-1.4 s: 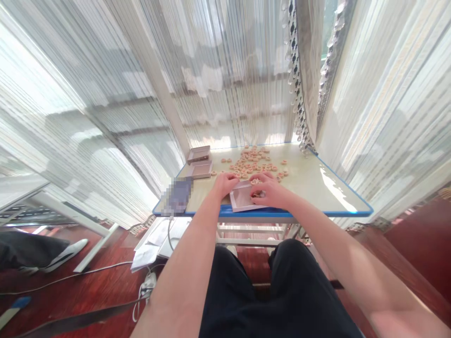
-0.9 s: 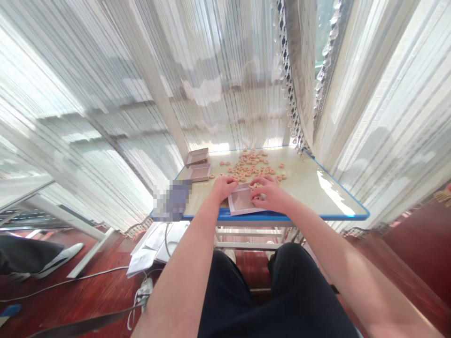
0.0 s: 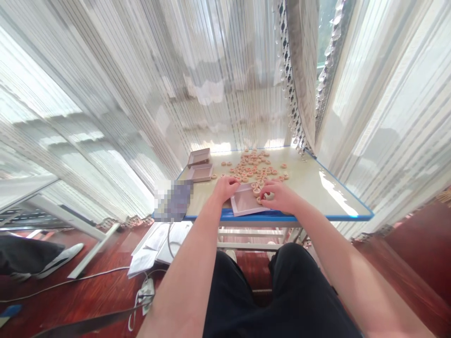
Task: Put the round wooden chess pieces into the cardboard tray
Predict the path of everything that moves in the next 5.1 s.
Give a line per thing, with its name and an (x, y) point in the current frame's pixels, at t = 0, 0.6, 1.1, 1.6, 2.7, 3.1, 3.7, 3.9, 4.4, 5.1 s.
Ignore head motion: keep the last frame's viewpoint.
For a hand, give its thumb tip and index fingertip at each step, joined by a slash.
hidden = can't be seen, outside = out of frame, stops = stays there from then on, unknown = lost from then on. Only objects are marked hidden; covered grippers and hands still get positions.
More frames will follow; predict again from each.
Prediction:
right hand: (261, 201)/(262, 201) (262, 199)/(263, 201) (279, 182)/(275, 181) (275, 184)/(272, 182) (282, 185)/(274, 180) (280, 184)/(274, 179) (279, 185)/(274, 181) (278, 184)/(274, 182) (269, 185)/(261, 183) (277, 183)/(270, 179)

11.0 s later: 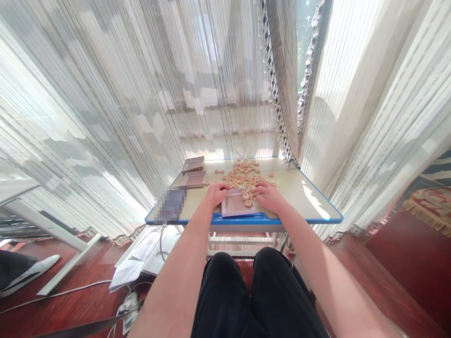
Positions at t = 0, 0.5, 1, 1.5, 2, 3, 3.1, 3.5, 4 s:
right hand: (256, 196)/(251, 194) (255, 197)/(255, 196) (249, 205)/(246, 202) (248, 204)/(246, 201) (249, 203)/(247, 203) (262, 191)/(259, 188) (264, 190)/(261, 188) (262, 193)/(261, 190) (262, 194)/(262, 190)

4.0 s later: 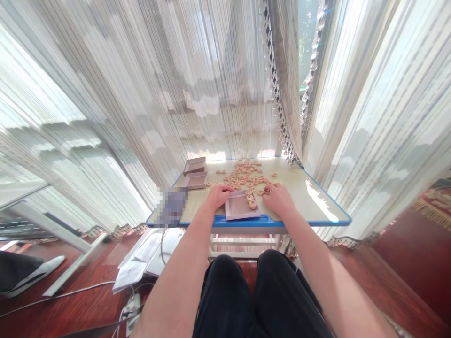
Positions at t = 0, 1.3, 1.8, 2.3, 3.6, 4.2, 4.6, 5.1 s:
right hand: (265, 194)/(265, 190) (265, 195)/(255, 186) (262, 192)/(254, 190) (258, 192)/(255, 189) (263, 193)/(261, 191) stops

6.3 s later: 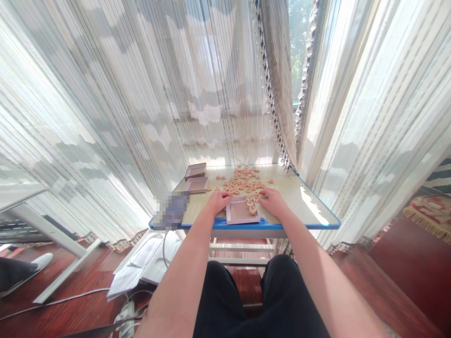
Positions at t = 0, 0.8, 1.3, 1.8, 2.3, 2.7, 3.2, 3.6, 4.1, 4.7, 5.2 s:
left hand: (230, 198)/(233, 198) (229, 197)/(233, 198) (228, 196)/(232, 196) (217, 193)/(221, 187) (224, 192)/(228, 189) (229, 189)/(232, 187) (223, 190)/(228, 185) (222, 197)/(229, 192) (222, 198)/(231, 194) (221, 198)/(232, 195) (220, 197)/(229, 190)
right hand: (261, 199)/(258, 194) (265, 198)/(259, 195) (264, 198)/(260, 194) (264, 198)/(260, 194) (264, 198)/(260, 195) (263, 198)/(259, 195) (264, 198)/(260, 195) (263, 198)/(259, 195) (263, 198)/(259, 196) (274, 194)/(271, 183) (272, 193)/(269, 188)

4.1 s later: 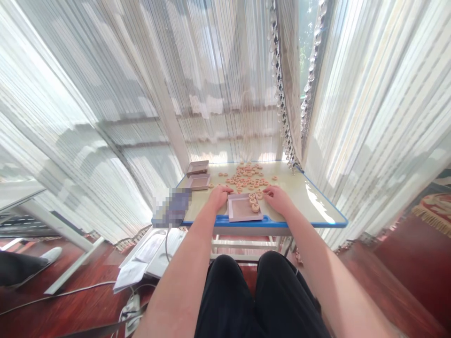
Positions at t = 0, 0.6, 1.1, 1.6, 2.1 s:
right hand: (266, 196)/(262, 193) (278, 191)/(275, 181) (275, 191)/(273, 185) (274, 192)/(271, 187) (273, 192)/(270, 188)

